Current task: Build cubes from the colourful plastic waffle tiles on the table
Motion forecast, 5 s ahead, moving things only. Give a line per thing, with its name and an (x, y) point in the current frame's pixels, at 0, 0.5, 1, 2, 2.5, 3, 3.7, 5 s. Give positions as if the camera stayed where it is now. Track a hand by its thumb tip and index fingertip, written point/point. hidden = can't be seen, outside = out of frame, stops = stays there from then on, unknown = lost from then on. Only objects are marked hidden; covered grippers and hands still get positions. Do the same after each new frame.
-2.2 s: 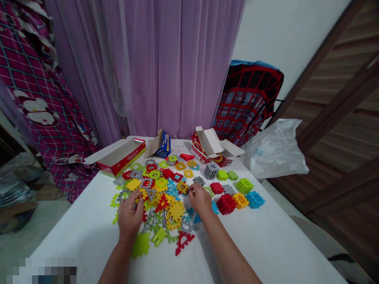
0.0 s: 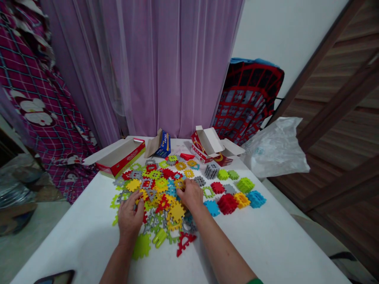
yellow square waffle tile: (181, 185) (189, 172) (188, 173) (188, 172) (189, 172) (189, 171) hidden (191, 172)
yellow open-centre waffle tile: (181, 166) (181, 166) (181, 166) (181, 166) (181, 166) (181, 166) (178, 163) (175, 187)
right hand: (181, 188)/(185, 183) (188, 174)/(195, 170) (187, 175)/(194, 171) (187, 175)/(192, 171) (189, 174)/(194, 171) (189, 170)/(191, 169) (179, 169)/(180, 171) (181, 194)/(173, 181)

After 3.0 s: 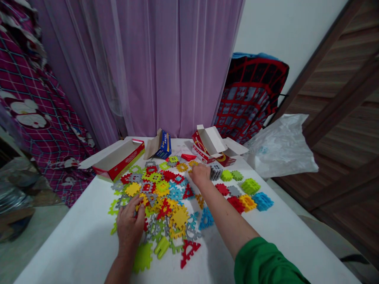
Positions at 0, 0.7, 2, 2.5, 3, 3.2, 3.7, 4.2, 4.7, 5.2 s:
yellow open-centre waffle tile: (182, 167) (180, 164) (177, 191) (179, 188) (192, 178) (195, 175) stops
right hand: (191, 172)/(193, 170) (181, 171)/(182, 173) (184, 199)/(175, 184) (185, 194)/(178, 178) (194, 186)/(189, 169) (202, 182)/(196, 166) (197, 178)/(193, 166) (198, 174)/(194, 173) (196, 176)/(195, 176) (198, 175)/(195, 177)

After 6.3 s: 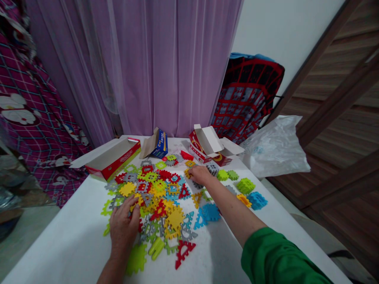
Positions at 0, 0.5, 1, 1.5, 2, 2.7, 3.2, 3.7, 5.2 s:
right hand: (192, 176)/(190, 175) (192, 176)/(190, 175) (192, 176)/(190, 175) (193, 175)/(190, 175) (193, 176)/(190, 175) (193, 175)/(190, 175) (193, 176)/(190, 175) (193, 170)/(192, 168) unknown

